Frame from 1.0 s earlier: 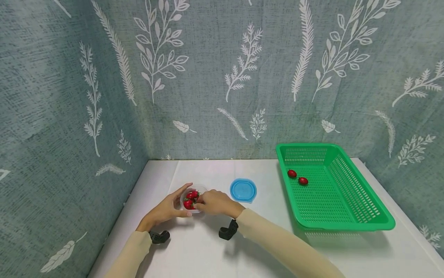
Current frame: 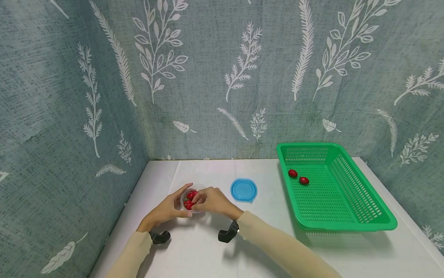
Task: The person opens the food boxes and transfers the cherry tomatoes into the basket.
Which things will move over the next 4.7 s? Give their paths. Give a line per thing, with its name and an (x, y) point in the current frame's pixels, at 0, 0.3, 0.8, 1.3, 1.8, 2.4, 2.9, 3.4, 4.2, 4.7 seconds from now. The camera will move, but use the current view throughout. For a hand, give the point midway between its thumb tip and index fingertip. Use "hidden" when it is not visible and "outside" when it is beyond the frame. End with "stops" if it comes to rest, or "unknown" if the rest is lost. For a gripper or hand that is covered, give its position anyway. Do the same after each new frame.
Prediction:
small red cherry tomato: hidden hidden (194, 203) (195, 203) (206, 195) (229, 184) (252, 178) (273, 175) (301, 175) (314, 178)
right hand: (189, 206) (186, 206) (187, 207) (189, 205) (198, 196) (221, 185) (244, 179) (264, 177) (292, 174) (305, 177)

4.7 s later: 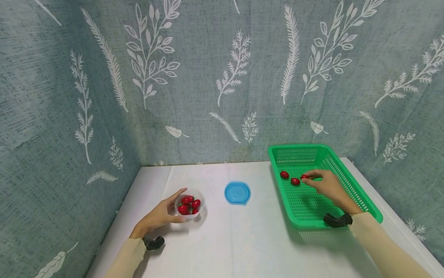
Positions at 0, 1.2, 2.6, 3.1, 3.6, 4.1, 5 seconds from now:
small red cherry tomato: (304, 178) (307, 201) stops
right hand: (296, 177) (294, 175) (234, 183) (214, 190) (199, 199) (189, 205) (187, 213)

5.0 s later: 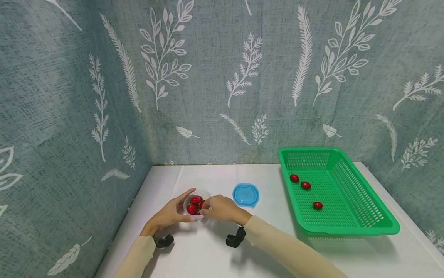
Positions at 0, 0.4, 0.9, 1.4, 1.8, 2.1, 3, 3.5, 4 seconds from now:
red cherry tomato: hidden hidden hidden (201, 209) (202, 208) (204, 203) (220, 190) (237, 185) (256, 182)
right hand: (195, 212) (194, 214) (192, 211) (193, 211) (195, 210) (196, 204) (213, 190) (230, 186) (248, 183)

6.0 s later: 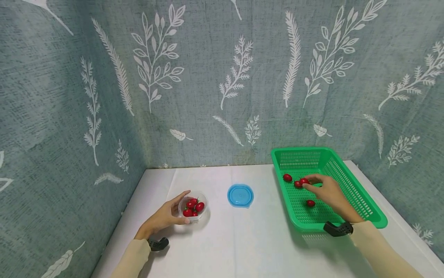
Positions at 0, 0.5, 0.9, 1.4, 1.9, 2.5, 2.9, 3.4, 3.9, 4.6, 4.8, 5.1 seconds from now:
red cherry tomato: (304, 181) (296, 204) stops
right hand: (296, 181) (299, 184) (289, 180) (270, 177) (249, 182) (231, 185) (220, 188) (206, 193) (198, 197) (190, 204) (190, 208) (192, 211)

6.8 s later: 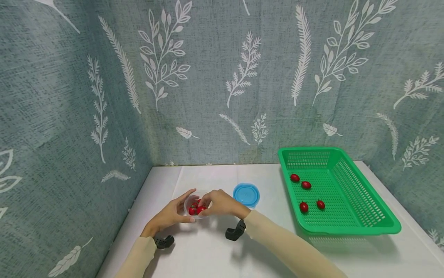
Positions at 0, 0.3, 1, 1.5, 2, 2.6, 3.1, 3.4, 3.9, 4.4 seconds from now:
plump red cherry tomato: (201, 209) (202, 206) (214, 195) (229, 190) (244, 187) (263, 182) (280, 180) (291, 181) (303, 182) (314, 181)
right hand: (195, 212) (196, 208) (207, 197) (222, 192) (236, 187) (256, 183) (271, 181) (283, 181) (295, 182) (307, 181)

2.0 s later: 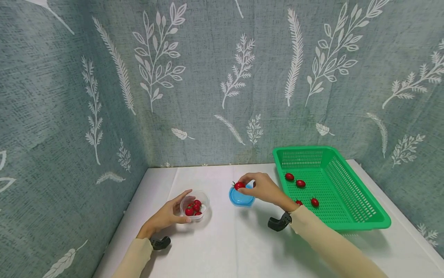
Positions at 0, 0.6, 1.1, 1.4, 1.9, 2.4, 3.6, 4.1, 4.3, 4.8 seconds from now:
plump red cherry tomato: (240, 186) (259, 181) (275, 179) (285, 179) (298, 180) (308, 179) (306, 201) stops
right hand: (232, 187) (251, 182) (267, 180) (278, 180) (290, 181) (301, 180) (287, 179) (273, 178) (266, 179) (246, 184)

